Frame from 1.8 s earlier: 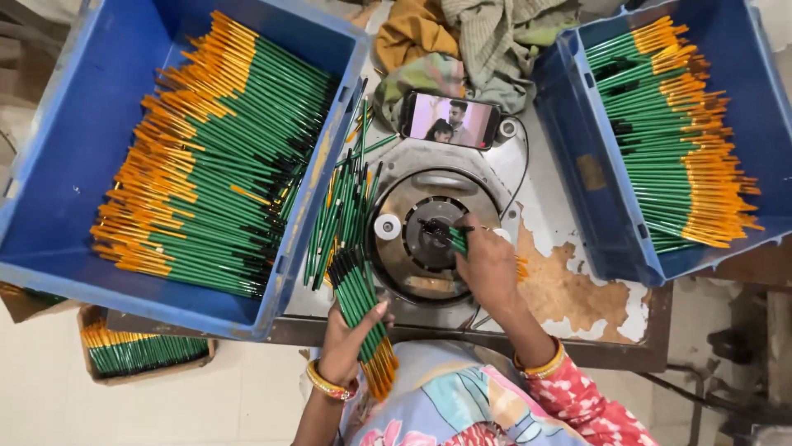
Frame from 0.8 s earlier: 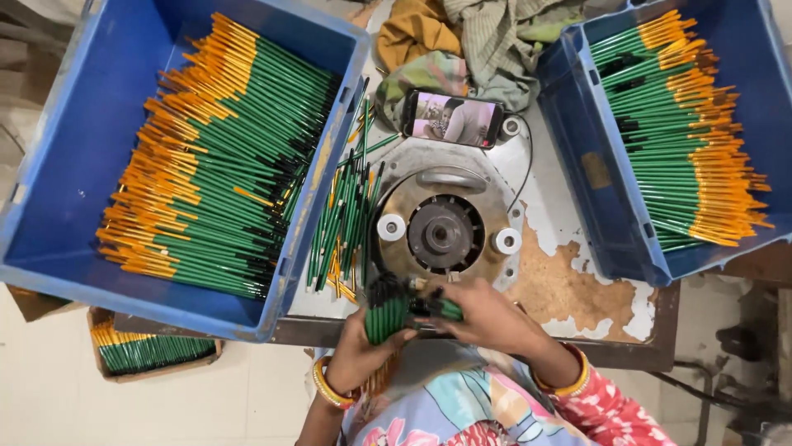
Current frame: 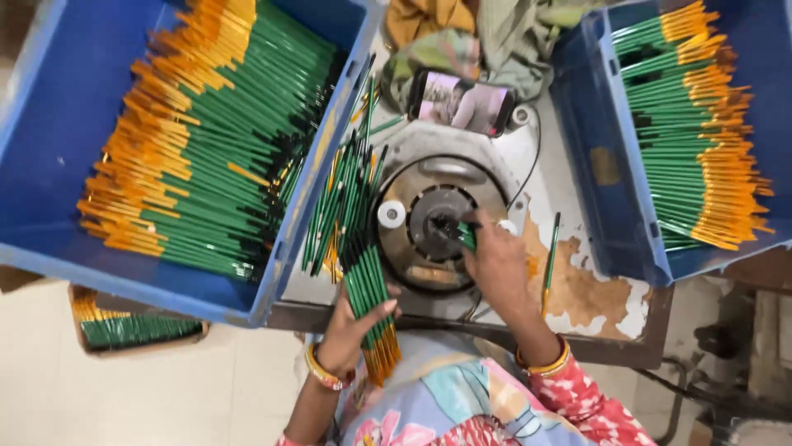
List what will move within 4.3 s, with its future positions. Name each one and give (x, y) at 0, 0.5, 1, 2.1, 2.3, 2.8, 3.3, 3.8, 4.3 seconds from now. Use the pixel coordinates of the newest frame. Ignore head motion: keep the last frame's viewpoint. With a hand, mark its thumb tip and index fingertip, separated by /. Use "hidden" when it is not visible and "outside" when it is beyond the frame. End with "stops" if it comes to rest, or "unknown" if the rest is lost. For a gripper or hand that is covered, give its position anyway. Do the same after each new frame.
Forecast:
large bundle of green paintbrushes: (369, 307) (356, 314) (352, 328) (321, 289) (208, 247) (149, 242) (144, 183) (198, 235) (194, 220)
small bunch of green paintbrushes: (475, 239) (481, 243) (632, 170) hidden hidden hidden hidden hidden hidden
single green paintbrush: (549, 263) (549, 263) (549, 263) (617, 271) (732, 190) hidden hidden hidden hidden
left hand: (391, 298)/(381, 276) (378, 297)/(379, 287) (363, 300)/(362, 287) (349, 276)/(332, 237) (244, 232)/(218, 192) (172, 210)/(140, 190) (184, 176)/(124, 136) (218, 209)/(231, 188) (253, 122)/(257, 102)
right hand: (465, 245)/(470, 213) (474, 249)/(479, 227) (638, 173)/(632, 149) (619, 276)/(622, 261) (740, 213)/(747, 212) (657, 164)/(692, 136) (633, 134)/(654, 98) (693, 235)/(693, 234) (684, 222)/(682, 226)

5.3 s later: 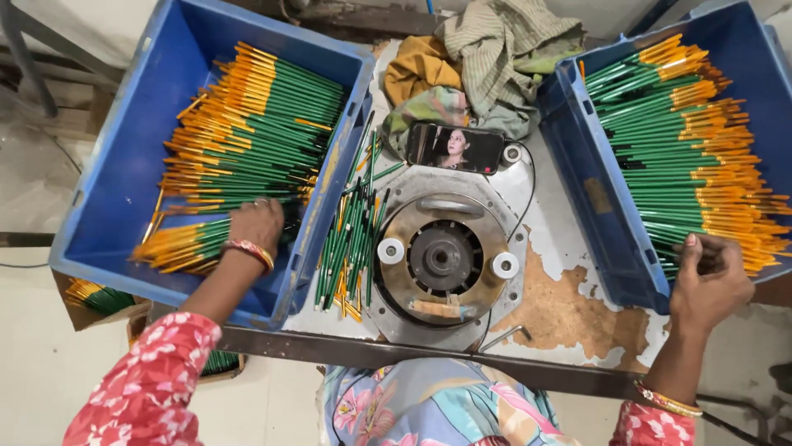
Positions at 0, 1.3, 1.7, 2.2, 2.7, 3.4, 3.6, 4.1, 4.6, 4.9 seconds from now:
large bundle of green paintbrushes: (217, 239) (229, 232) (257, 234) (207, 214) (344, 339) (370, 358) (375, 358) (365, 350) stops
small bunch of green paintbrushes: hidden hidden hidden hidden hidden hidden hidden (443, 280) (449, 240) (445, 244)
left hand: (267, 226)/(269, 205) (250, 204)/(223, 183) (277, 214)/(259, 194) (208, 170)/(203, 164) (347, 306)/(342, 269) (364, 327)/(371, 307) (375, 341)/(381, 328) (378, 325)/(361, 293) (369, 320)/(358, 291) (371, 317)/(363, 290)
right hand: (692, 246)/(692, 250) (698, 247)/(697, 248) (696, 244)/(695, 245) (693, 243)/(695, 243) (356, 267)/(351, 240) (318, 302)/(309, 285) (326, 317)/(322, 303) (458, 268)/(463, 266) (458, 248)/(453, 242) (442, 248)/(444, 241)

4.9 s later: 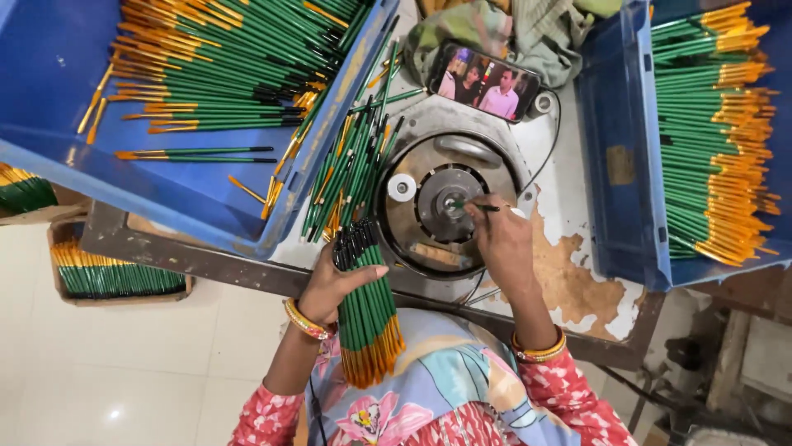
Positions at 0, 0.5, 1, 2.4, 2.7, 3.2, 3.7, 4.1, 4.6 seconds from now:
large bundle of green paintbrushes: (365, 304) (366, 306) (387, 320) (370, 315) (378, 315) (380, 314) (397, 323) (363, 315) (363, 314)
small bunch of green paintbrushes: (473, 206) (472, 206) (428, 285) (473, 208) (473, 215) (485, 238) (440, 291) (578, 234) (472, 214)
left hand: (378, 271)/(369, 239) (378, 269)/(367, 239) (410, 308)/(402, 254) (395, 291)/(379, 243) (405, 291)/(393, 243) (400, 298)/(394, 252) (424, 316)/(424, 270) (369, 272)/(369, 248) (378, 281)/(371, 247)
right hand: (468, 210)/(472, 203) (468, 208)/(476, 205) (430, 285)/(436, 262) (469, 216)/(472, 202) (468, 219)/(470, 204) (497, 218)/(474, 212) (435, 296)/(440, 276) (566, 220)/(564, 221) (477, 219)/(476, 200)

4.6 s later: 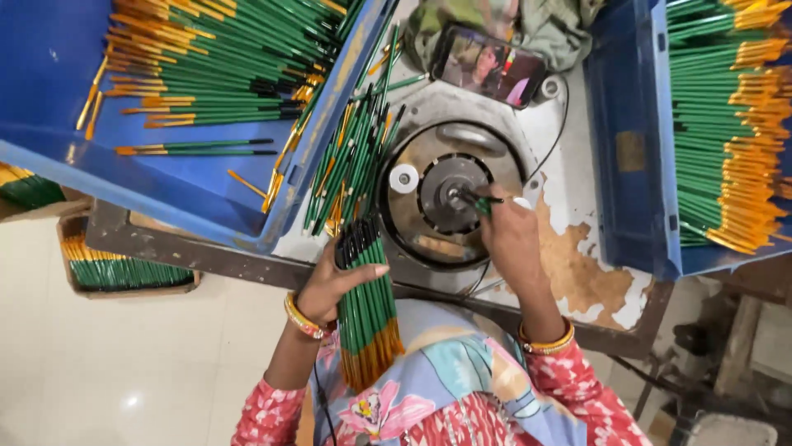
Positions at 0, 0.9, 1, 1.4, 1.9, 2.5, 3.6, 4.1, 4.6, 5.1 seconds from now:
large bundle of green paintbrushes: (366, 304) (371, 298) (358, 296) (363, 294) (369, 301) (383, 305) (365, 303) (364, 306) (389, 304) (363, 305)
small bunch of green paintbrushes: (478, 203) (568, 212) (579, 224) (479, 198) (477, 202) (478, 206) (482, 198) (476, 203) (455, 271) (482, 207)
left hand: (382, 271)/(374, 237) (393, 273)/(374, 237) (376, 260)/(370, 239) (379, 267)/(373, 236) (385, 275)/(372, 233) (408, 290)/(395, 241) (378, 270)/(371, 240) (378, 273)/(370, 239) (410, 296)/(400, 250) (378, 268)/(368, 236)
right hand: (483, 209)/(482, 189) (530, 233)/(532, 230) (551, 221)/(561, 220) (488, 215)/(485, 191) (477, 212)/(477, 189) (473, 215)/(478, 194) (492, 210)/(493, 183) (472, 208)/(482, 187) (445, 279)/(455, 260) (490, 215)/(486, 193)

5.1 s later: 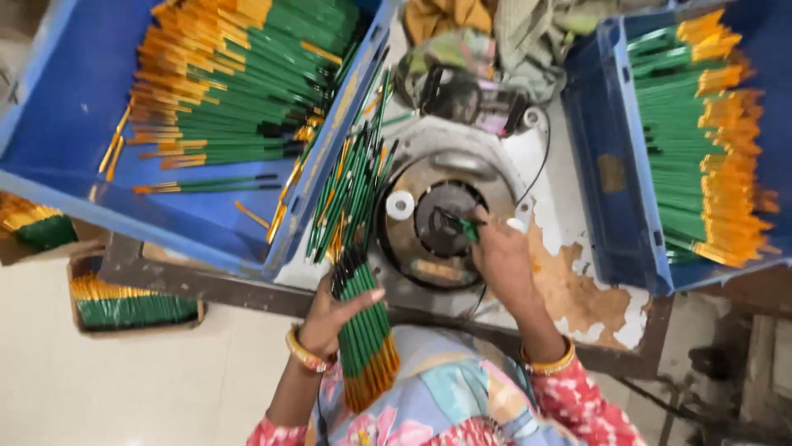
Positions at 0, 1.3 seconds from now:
small bunch of green paintbrushes: (470, 229) (506, 232)
right hand: (479, 237)/(473, 216) (497, 241)/(502, 229)

